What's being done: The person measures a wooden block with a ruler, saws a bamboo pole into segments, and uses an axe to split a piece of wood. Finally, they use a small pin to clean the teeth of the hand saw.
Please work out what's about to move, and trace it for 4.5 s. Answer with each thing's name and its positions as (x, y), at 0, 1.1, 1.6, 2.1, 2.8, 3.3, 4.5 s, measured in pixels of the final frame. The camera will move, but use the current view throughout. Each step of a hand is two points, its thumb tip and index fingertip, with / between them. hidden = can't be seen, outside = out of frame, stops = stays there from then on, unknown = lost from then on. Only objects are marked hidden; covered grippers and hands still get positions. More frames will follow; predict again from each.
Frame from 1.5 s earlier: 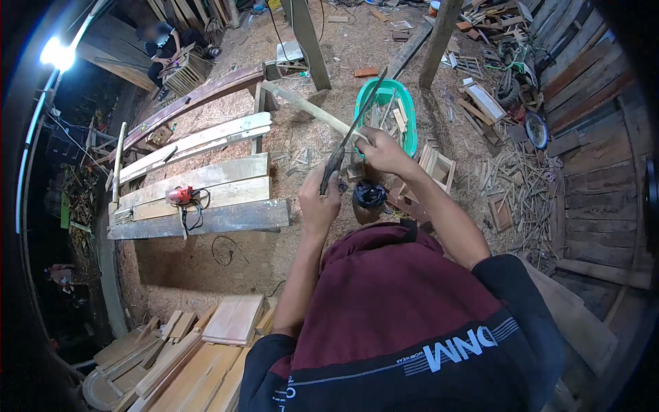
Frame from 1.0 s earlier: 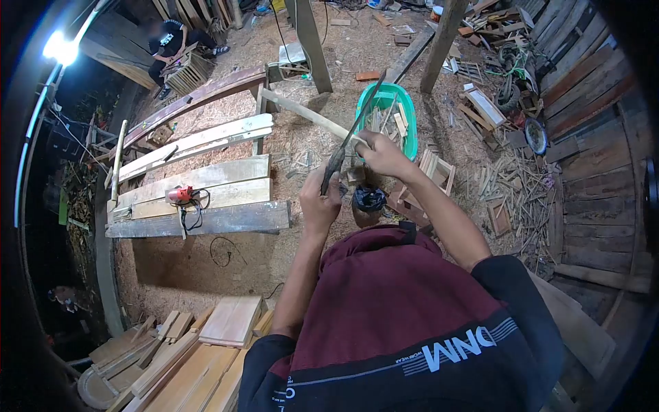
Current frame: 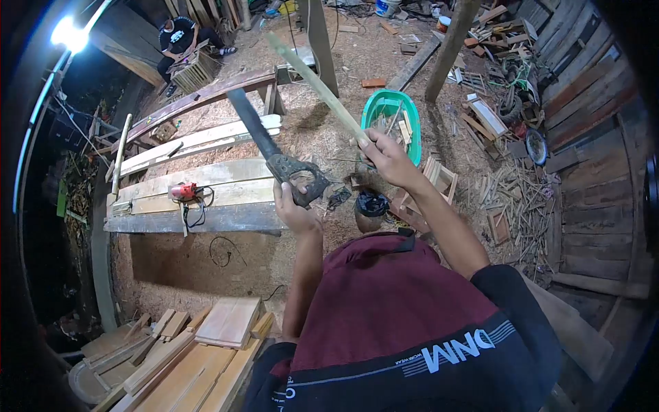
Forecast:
hand saw: (272, 152) (262, 152) (262, 144) (271, 153) (258, 149) (279, 168) (277, 165)
bamboo pole: (323, 92) (233, 149) (233, 157) (240, 213) (242, 203) (254, 185) (254, 178)
left hand: (285, 182)/(285, 170) (287, 197)/(284, 190) (274, 164)/(268, 146) (251, 186)/(246, 177) (251, 185)/(247, 181) (263, 175)/(260, 167) (262, 166)/(260, 160)
right hand: (362, 143)/(355, 145) (272, 173)/(269, 174) (283, 154)/(282, 152) (279, 163)/(271, 145) (264, 159)/(267, 157) (289, 177)/(289, 171) (287, 173)/(286, 166)

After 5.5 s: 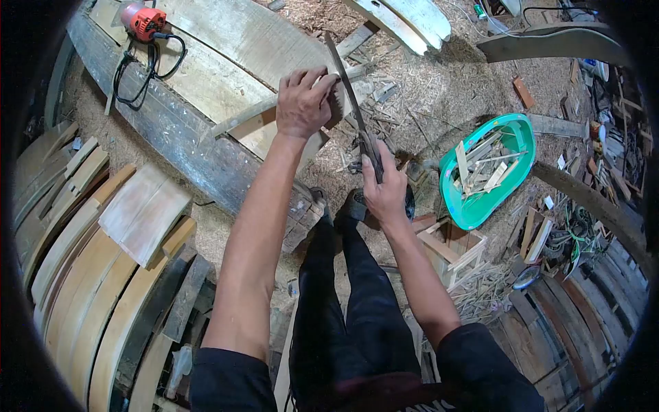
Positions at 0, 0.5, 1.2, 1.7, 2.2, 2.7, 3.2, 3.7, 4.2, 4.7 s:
hand saw: (359, 117) (362, 126) (361, 120) (356, 115) (363, 133) (351, 105) (362, 137) (357, 115) (355, 115) (368, 138)
right hand: (368, 161)/(378, 140) (368, 172)/(379, 152) (366, 163)/(377, 143) (364, 161)/(373, 141) (367, 177)/(380, 158) (359, 148)/(370, 127) (367, 181)/(377, 160) (365, 161)/(375, 140) (364, 162)/(374, 140) (373, 185)/(385, 165)

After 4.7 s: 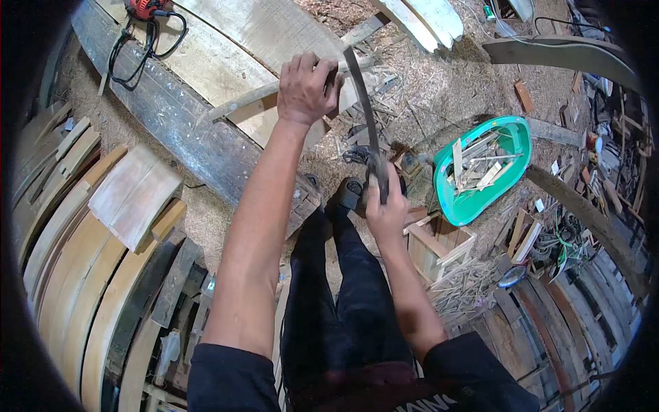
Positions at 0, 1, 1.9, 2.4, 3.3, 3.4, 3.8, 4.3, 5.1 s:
hand saw: (372, 132) (375, 114) (371, 103) (369, 89) (367, 85) (369, 94) (371, 110) (371, 89) (368, 86)
bamboo pole: (289, 83) (300, 73) stops
left hand: (339, 75)/(332, 66) (315, 28)/(282, 15) stops
right hand: (374, 179)/(387, 160) (382, 165)/(392, 146) (377, 153)/(386, 132) (379, 139)/(384, 120) (375, 133)/(384, 113) (378, 146)/(388, 124) (378, 161)/(387, 138) (383, 137)/(387, 117) (379, 134)/(383, 111)

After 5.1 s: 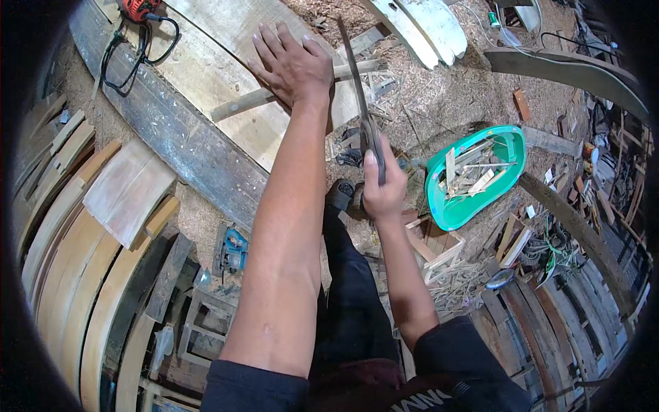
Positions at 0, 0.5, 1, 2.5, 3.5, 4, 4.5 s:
hand saw: (362, 107) (362, 97) (372, 118) (367, 137) (367, 138) (363, 115) (363, 110)
right hand: (371, 157)/(377, 133) (368, 148)/(380, 123) (372, 165)/(390, 141) (363, 185)/(365, 190) (363, 191)/(365, 194) (360, 167)/(363, 175) (363, 167)/(366, 172)

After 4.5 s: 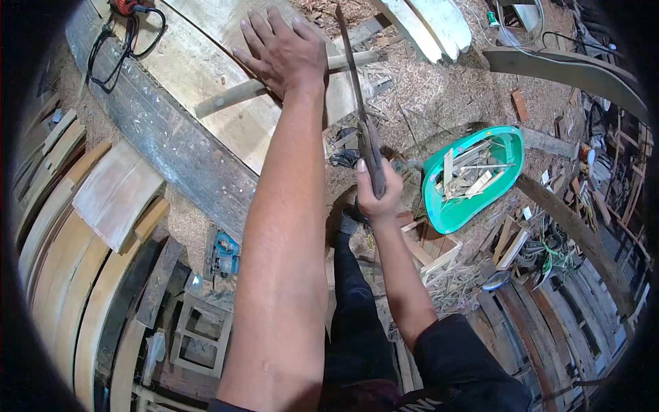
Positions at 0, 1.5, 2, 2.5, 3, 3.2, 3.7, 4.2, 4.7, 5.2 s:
hand saw: (360, 105) (361, 106) (368, 140) (359, 92) (364, 132) (361, 97) (356, 75) (356, 81) (373, 103) (365, 95)
right hand: (360, 168)/(364, 173) (362, 163)/(365, 174) (367, 196)/(366, 198) (359, 154)/(363, 161) (362, 192)/(364, 197) (362, 152)/(368, 170) (362, 127)/(366, 135) (356, 146)/(364, 157) (377, 166)/(383, 181) (378, 153)/(370, 168)

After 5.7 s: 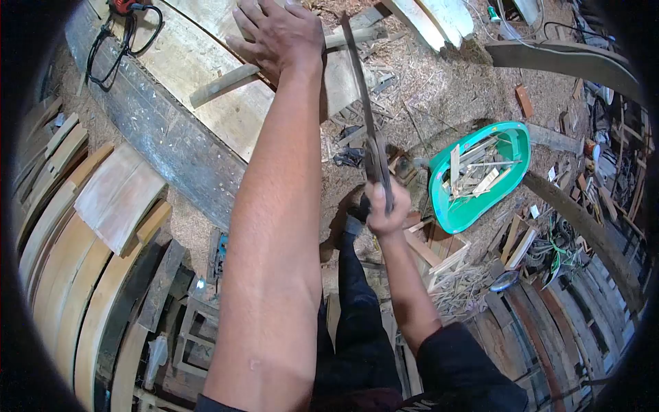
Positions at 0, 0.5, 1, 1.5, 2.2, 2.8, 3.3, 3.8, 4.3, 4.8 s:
hand saw: (369, 118) (366, 96) (366, 87) (369, 81) (375, 90) (363, 62) (379, 101) (355, 54) (374, 96) (369, 75)
bamboo pole: (281, 60) (280, 60) (280, 59) (280, 51) stops
left hand: (288, 6)/outside (288, 6)/outside (288, 8)/outside outside stops
right hand: (376, 184)/(373, 191) (375, 157)/(374, 169) (375, 140)/(376, 158) (383, 140)/(384, 152) (393, 157)/(391, 168) (385, 126)/(383, 143) (397, 163)/(394, 175) (374, 117)/(377, 134) (392, 163)/(388, 171) (389, 142)/(386, 152)

